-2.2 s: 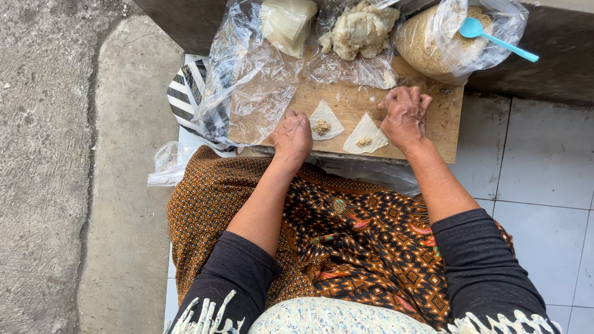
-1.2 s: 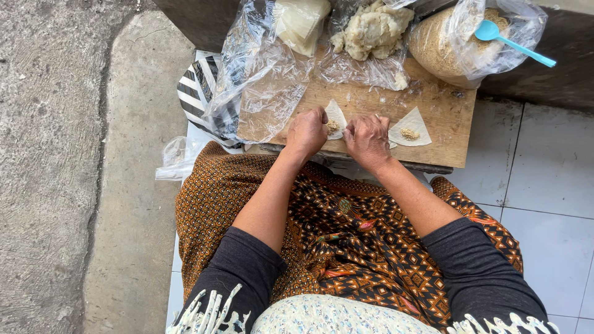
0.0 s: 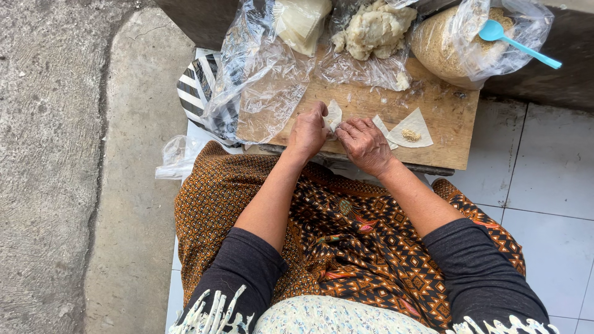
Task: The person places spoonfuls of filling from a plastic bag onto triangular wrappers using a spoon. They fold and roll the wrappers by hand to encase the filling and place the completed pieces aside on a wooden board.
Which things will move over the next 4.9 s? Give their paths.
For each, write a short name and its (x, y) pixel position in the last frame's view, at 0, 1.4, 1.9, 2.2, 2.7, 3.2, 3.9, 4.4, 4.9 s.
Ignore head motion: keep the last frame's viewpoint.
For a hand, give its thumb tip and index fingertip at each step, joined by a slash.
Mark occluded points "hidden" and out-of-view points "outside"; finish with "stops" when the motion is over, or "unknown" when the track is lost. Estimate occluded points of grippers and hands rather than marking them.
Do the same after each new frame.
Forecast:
triangular wrapper with filling: (332, 119) (335, 118) (334, 115) (332, 115) (332, 115) (331, 112) (329, 102) (365, 174) hidden
left hand: (325, 125)/(325, 115) (324, 122)/(327, 123) (323, 131)/(326, 125) (322, 119)/(323, 122) (319, 128)/(323, 124) (320, 125)/(323, 114) (317, 105)/(318, 97) (328, 208)/(319, 202) (342, 137)/(334, 136)
right hand: (344, 137)/(339, 129) (337, 130)/(339, 123) (339, 124)/(339, 121) (344, 123)/(338, 118) (343, 124)/(338, 118) (336, 128)/(337, 111) (330, 110)/(335, 94) (367, 178)/(370, 173) (392, 140)/(397, 137)

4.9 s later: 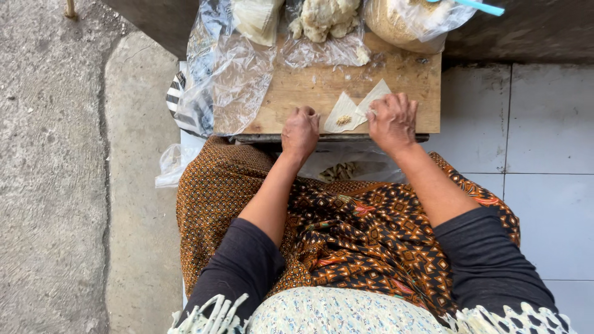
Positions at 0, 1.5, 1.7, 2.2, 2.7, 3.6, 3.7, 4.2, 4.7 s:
left hand: (319, 119)/(312, 120) (328, 126)/(326, 113) (330, 125)/(326, 111) (329, 123)/(333, 120) (326, 125)/(332, 123) (330, 120)/(331, 119) (329, 125)/(330, 122) (331, 123)/(326, 121) (325, 122)/(327, 120)
right hand: (367, 115)/(372, 111) (346, 125)/(346, 123) (348, 129)/(343, 122) (347, 132)/(344, 127) (346, 136)/(345, 125) (347, 124)/(345, 120) (349, 127)/(346, 121) (344, 126)/(348, 125) (347, 119)/(343, 118)

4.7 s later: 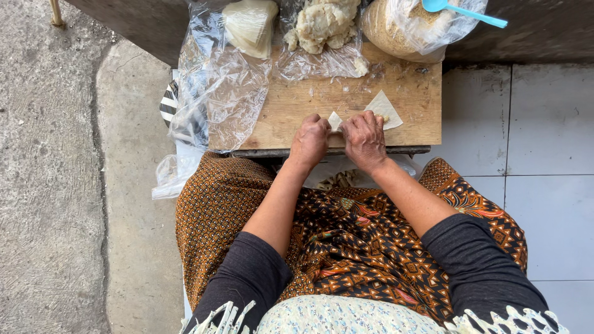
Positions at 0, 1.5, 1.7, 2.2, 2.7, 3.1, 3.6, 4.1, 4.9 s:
triangular wrapper with filling: (335, 124) (351, 157) hidden hidden hidden hidden hidden hidden hidden
left hand: (324, 130)/(326, 129) (337, 110)/(336, 110) (363, 120)/(354, 118) (373, 117)/(370, 113) (375, 120)/(375, 104) (376, 117)/(382, 106) (380, 119)/(380, 114) (379, 118)/(378, 112) (367, 131)/(368, 127)
right hand: (346, 128)/(342, 126) (357, 162)/(362, 155) (402, 122)/(406, 122) (393, 124)/(395, 121) (399, 120)/(393, 112) (395, 129)/(390, 121) (391, 118)/(393, 115) (393, 122)/(392, 115) (390, 129)/(384, 126)

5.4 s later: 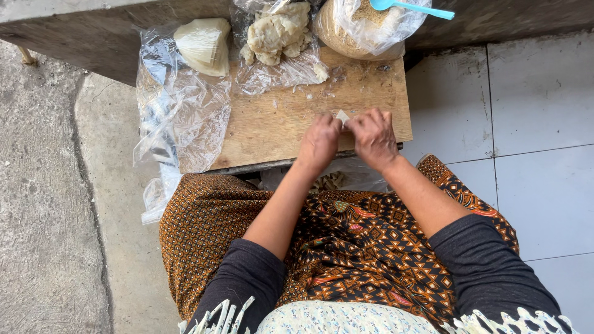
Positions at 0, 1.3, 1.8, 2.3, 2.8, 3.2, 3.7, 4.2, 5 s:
triangular wrapper with filling: (342, 121) (339, 114) (305, 149) (298, 142) stops
left hand: (333, 132)/(336, 126) (313, 131)/(313, 121) (303, 144)/(306, 142) (295, 140)/(292, 141) (294, 141)/(292, 140) (293, 145)/(294, 135) (294, 143)/(294, 136) stops
right hand: (354, 127)/(350, 122) (342, 119)/(348, 116) (309, 152)/(312, 143) (321, 109)/(304, 103) (327, 107)/(305, 98) (323, 105)/(307, 101) (296, 114)/(281, 109) (331, 134)/(305, 136) (332, 139)/(311, 139)

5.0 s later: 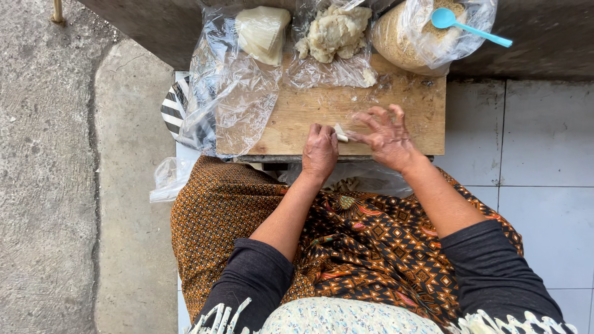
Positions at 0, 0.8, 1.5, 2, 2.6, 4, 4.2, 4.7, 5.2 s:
triangular wrapper with filling: (341, 135) (334, 123) (340, 167) hidden hidden hidden hidden hidden hidden
clear plastic wrapper bag: (235, 85) (235, 85) (235, 85) (240, 72) (249, 79) (242, 60) (245, 61) (239, 67) (231, 70)
stack of triangular wrappers: (263, 33) (263, 33) (263, 33) (263, 33) (263, 33) (259, 18) (262, 23) (261, 22) (255, 22)
left hand: (335, 134)/(332, 132) (324, 134)/(328, 118) (323, 230)/(324, 225) (246, 110)/(229, 93) (242, 109)/(251, 109) (251, 1)/outside outside (257, 2)/outside (253, 7)/outside
right hand: (370, 139)/(351, 135) (342, 137)/(342, 117) (338, 168)/(344, 167) (261, 98)/(262, 72) (278, 95)/(268, 80) (273, 113)/(260, 93) (274, 117)/(260, 98) (272, 119)/(258, 100) (268, 123)/(253, 103)

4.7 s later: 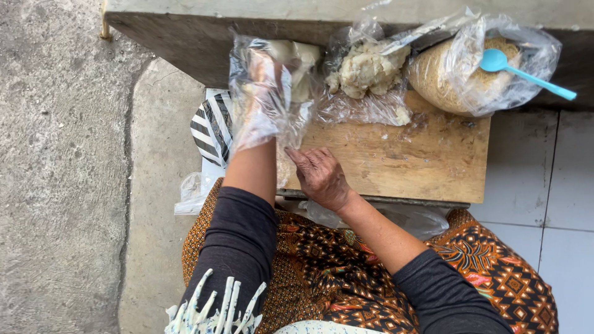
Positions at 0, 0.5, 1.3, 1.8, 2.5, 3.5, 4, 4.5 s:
clear plastic wrapper bag: (271, 104) (264, 106) (261, 108) (259, 108) (258, 102) (269, 120) (253, 115) (253, 115)
stack of triangular wrappers: (295, 65) (289, 66) (288, 66) (288, 68) (285, 77) (247, 123) (292, 143) (283, 144)
left hand: (293, 46)/(275, 34) (288, 51)/(270, 38) (287, 85)/(278, 58) (277, 71)/(276, 54) (278, 82)/(275, 70) (230, 141)/(226, 125) (296, 162)/(287, 161) (258, 143)/(260, 145)
right hand: (300, 162)/(288, 146) (296, 166)/(283, 149) (295, 165)/(283, 152) (296, 166)/(286, 152) (300, 161)/(289, 148) (268, 187)/(258, 164) (317, 162)/(318, 165) (284, 147)/(286, 140)

